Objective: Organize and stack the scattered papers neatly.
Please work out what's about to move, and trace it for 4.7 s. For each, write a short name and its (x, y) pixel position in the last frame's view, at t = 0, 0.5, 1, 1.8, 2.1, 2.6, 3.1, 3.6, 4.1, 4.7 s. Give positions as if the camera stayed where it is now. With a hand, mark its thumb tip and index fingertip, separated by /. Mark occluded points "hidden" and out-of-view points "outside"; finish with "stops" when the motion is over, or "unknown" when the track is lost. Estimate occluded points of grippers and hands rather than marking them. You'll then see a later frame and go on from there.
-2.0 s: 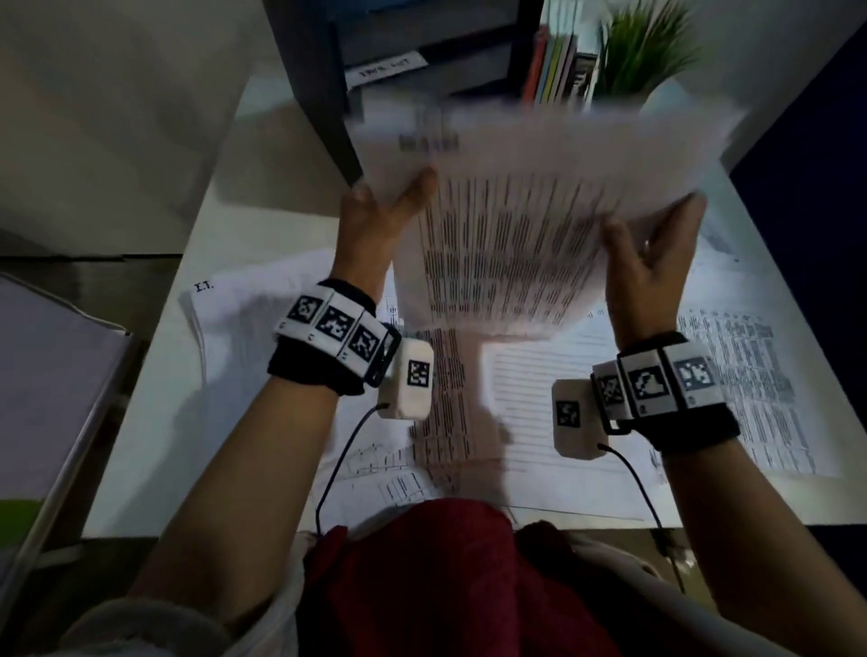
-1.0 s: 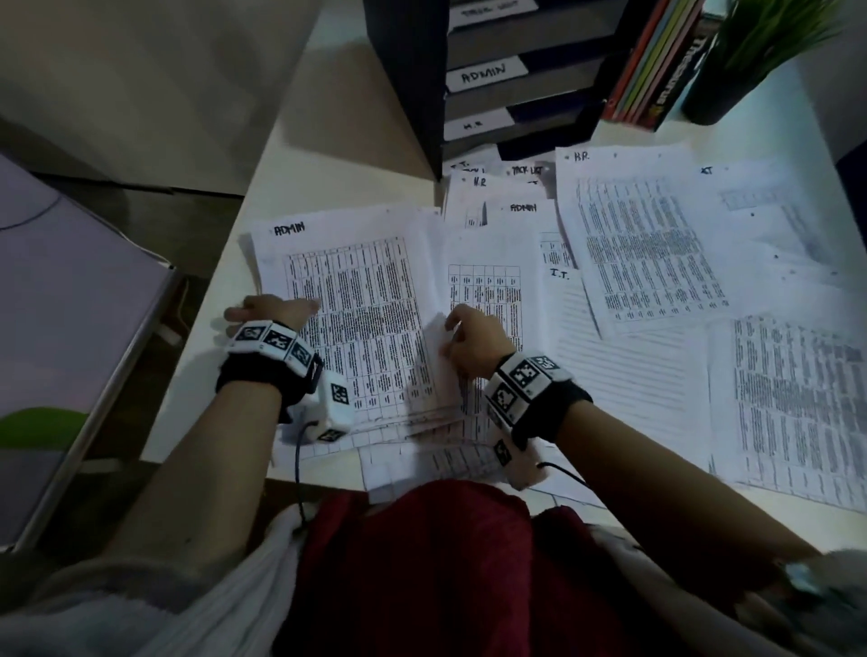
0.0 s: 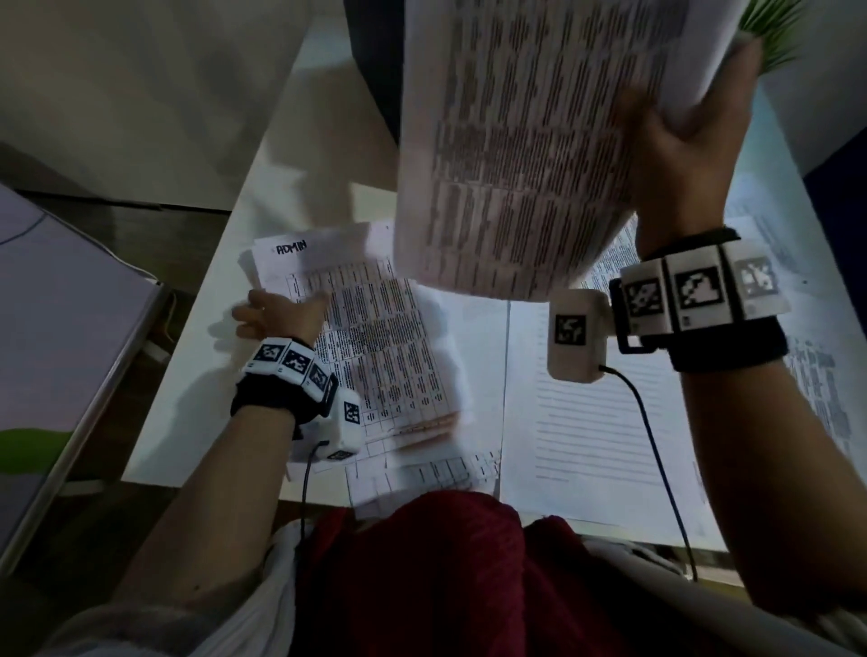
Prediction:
paper stack headed H.R.: (535, 142) (413, 335) (361, 336) (318, 412) (318, 412) (318, 412) (318, 412) (318, 412) (318, 412) hidden
table sheet headed H.R.: hidden hidden hidden (416, 284) (406, 281) (348, 313) (343, 325) stops
table sheet headed H.R.: (623, 252) (623, 252) (623, 252) (635, 242) (639, 248) (640, 250) (655, 249) (641, 341) (617, 277) (653, 285)
lined sheet headed I.T.: (596, 427) (596, 427) (596, 427) (596, 427) (596, 427) (596, 427) (596, 427) (641, 226) (733, 127) hidden
left hand: (330, 290)/(268, 295) (353, 296)/(344, 304) (305, 348)/(264, 316) (511, 361)/(507, 294) (496, 324)/(485, 313) (450, 390)/(412, 370) (556, 349)/(488, 316) (575, 284)/(532, 307) (561, 220)/(535, 228) (607, 251)/(558, 256)
right hand: (633, 102)/(684, 59) (476, 307)/(488, 294) (436, 357)/(439, 317) (634, 323)/(617, 316) (610, 329)/(605, 308) (594, 316)/(587, 318) (650, 329)/(659, 325) (589, 411)/(595, 428) (748, 349)/(748, 358) (691, 282)/(691, 283)

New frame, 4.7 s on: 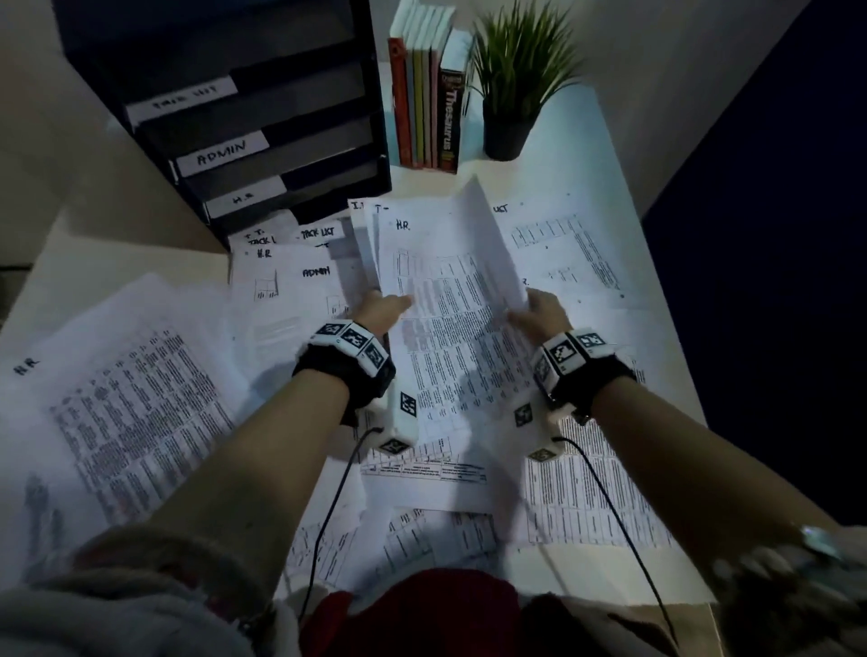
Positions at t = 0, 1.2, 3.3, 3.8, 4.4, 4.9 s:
table sheet headed H.R.: (454, 325) (439, 419) hidden hidden hidden hidden
paper stack headed TASK LIST: hidden (616, 262) (105, 320) outside outside outside
left hand: (414, 292)/(380, 298) (388, 361)/(353, 356) (188, 239)/(165, 231) unknown
right hand: (502, 314)/(510, 312) (677, 249)/(665, 239) (419, 284)/(429, 280) (227, 381)/(230, 369) (220, 436)/(256, 407) (321, 395)/(370, 389)

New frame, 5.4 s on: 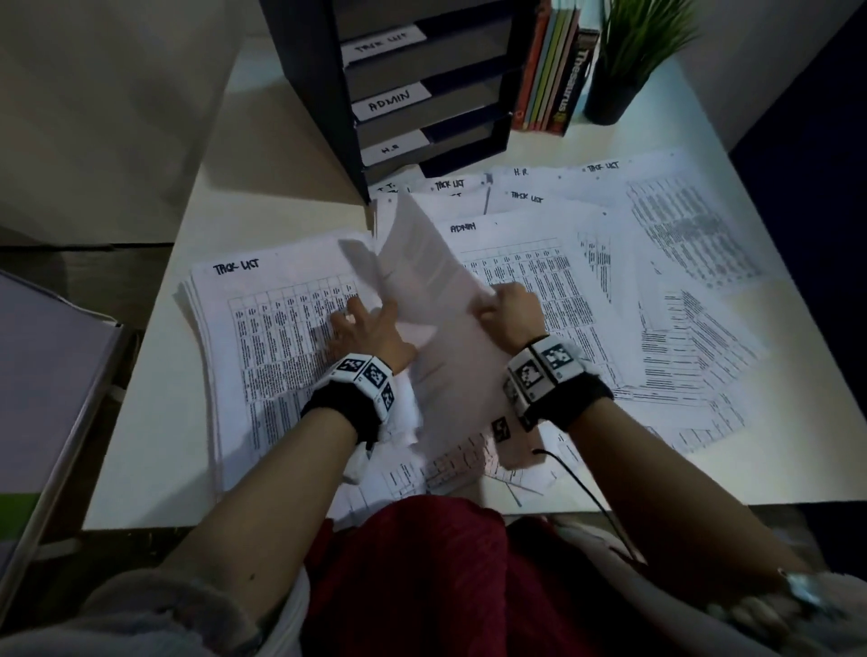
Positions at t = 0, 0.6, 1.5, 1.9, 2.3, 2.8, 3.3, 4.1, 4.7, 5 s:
mostly blank sheet headed I.T.: (440, 325) (532, 318) (595, 276) (595, 276) (595, 276) hidden hidden hidden hidden hidden
text paper stack headed I.T.: hidden hidden (437, 360) (437, 360) (439, 330) (547, 184) (560, 290) (644, 53) (548, 188) (529, 226)
left hand: (407, 347)/(391, 315) (471, 310)/(440, 308) (430, 282)/(402, 261) (421, 273)/(416, 265) (413, 255)/(400, 228) (404, 270)/(392, 261) (518, 267)/(471, 263) (505, 106)/(478, 65) (468, 218)/(451, 188) (450, 222)/(443, 211)
right hand: (486, 305)/(485, 312) (549, 323)/(592, 312) (534, 299)/(553, 270) (451, 320)/(484, 307) (465, 317)/(484, 316) (606, 195)/(611, 216) (606, 289)/(643, 287) (720, 110)/(773, 55) (619, 218)/(637, 200) (605, 250)/(617, 222)

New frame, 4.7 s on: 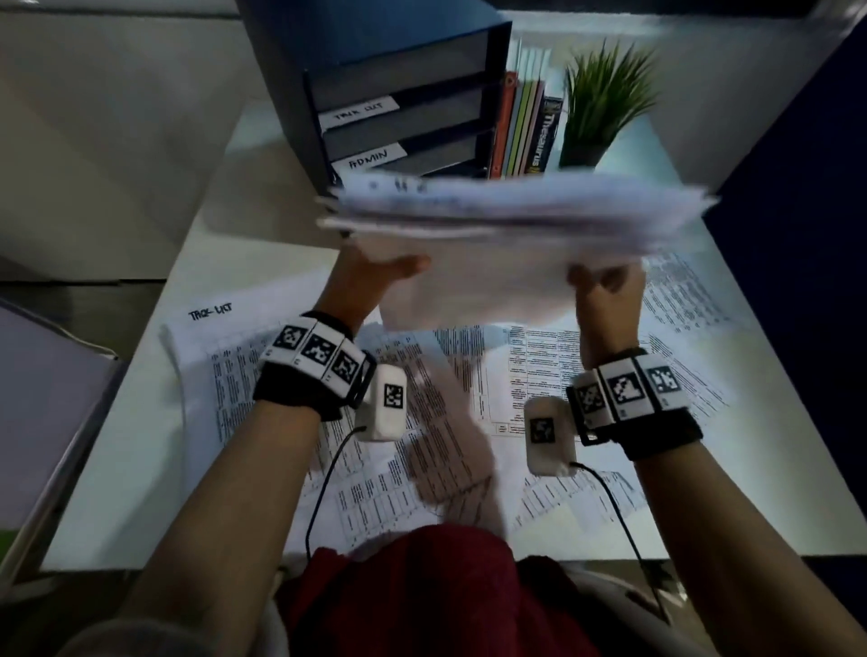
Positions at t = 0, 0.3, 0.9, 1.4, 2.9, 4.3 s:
text paper stack headed I.T.: (501, 244) (484, 279) (276, 340) (284, 385) (244, 385) (244, 385)
paper stack headed TASK LIST: hidden hidden hidden hidden (436, 321) (587, 377)
left hand: (425, 270)/(412, 242) (410, 273)/(407, 262) (172, 313)/(166, 309) (239, 394)/(176, 384) (393, 346)/(373, 321) (421, 349)/(362, 337)
right hand: (565, 273)/(580, 256) (557, 301)/(566, 275) (378, 364)/(376, 355) (391, 392)/(406, 370) (483, 321)/(495, 323) (627, 345)/(632, 338)

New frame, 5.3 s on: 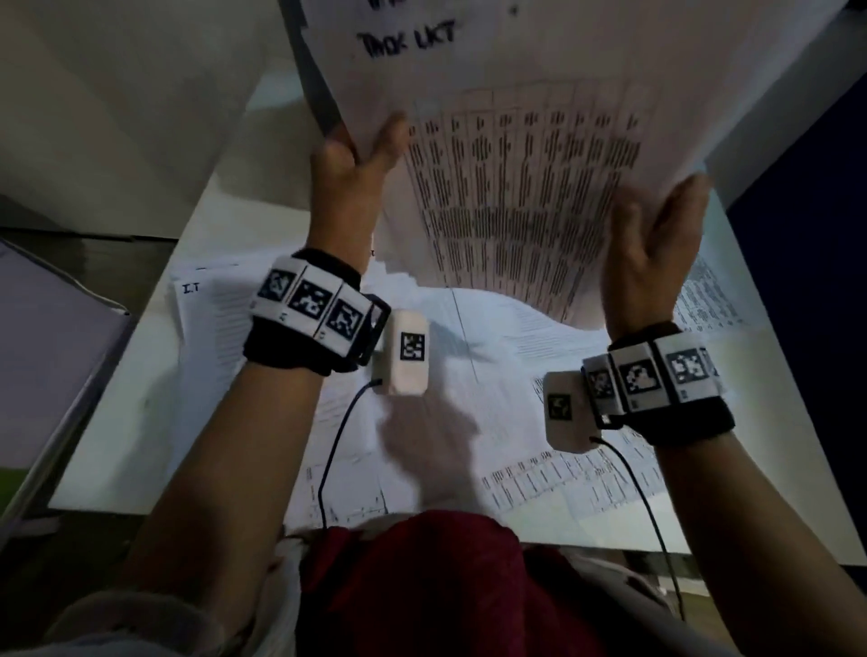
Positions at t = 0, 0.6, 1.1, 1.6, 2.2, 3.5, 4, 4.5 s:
paper stack headed TASK LIST: (522, 169) (422, 198) (284, 361) (287, 366) (421, 279) (273, 359) (254, 363) (254, 363)
left hand: (411, 120)/(400, 118) (316, 164)/(314, 147) (197, 333)/(175, 339) (230, 358)/(170, 360) (309, 351)/(229, 361) (191, 360)/(177, 368) (346, 286)/(338, 275) (528, 305)/(496, 315)
right hand: (626, 205)/(654, 191) (503, 264)/(519, 257) (353, 367)/(360, 337) (320, 371)/(348, 353) (471, 320)/(468, 306) (345, 377)/(352, 360) (482, 314)/(489, 295) (618, 358)/(613, 328)

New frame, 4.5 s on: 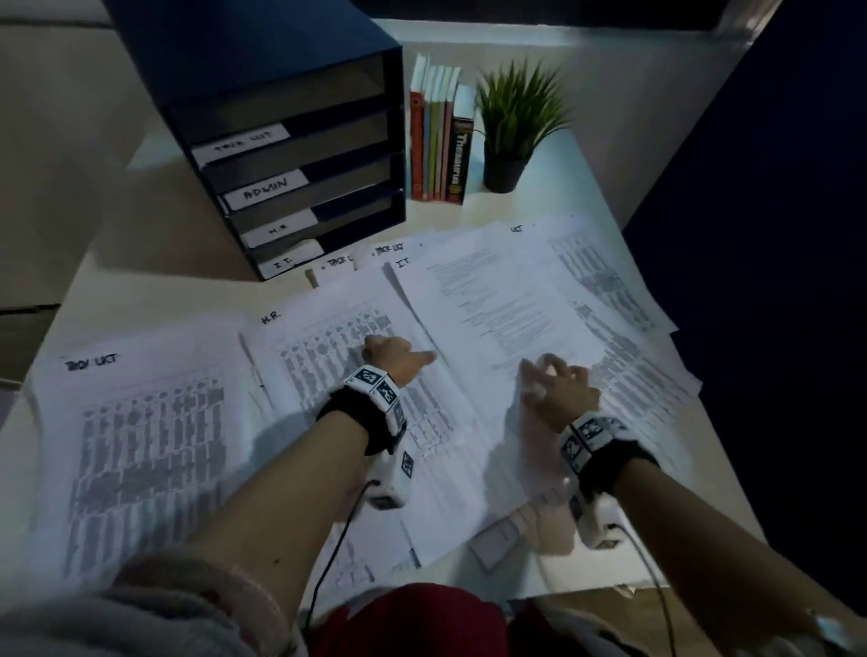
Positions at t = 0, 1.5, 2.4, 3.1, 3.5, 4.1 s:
text sheet headed I.T.: (494, 312) (456, 320) hidden hidden hidden hidden
table sheets headed TASK LIST: (596, 278) (635, 114) (563, 313) (530, 241) (513, 266) (487, 304)
table sheets headed H.R.: hidden hidden (450, 322) (462, 319) (460, 333) (391, 293)
left hand: (434, 350)/(408, 361) (416, 352)/(407, 350) (404, 333)/(395, 328) (417, 339)/(399, 336) (417, 347)/(400, 344) (372, 325)/(403, 352)
right hand: (528, 391)/(522, 360) (697, 192)/(701, 206) (599, 305)/(660, 299) (581, 278)/(577, 281) unknown

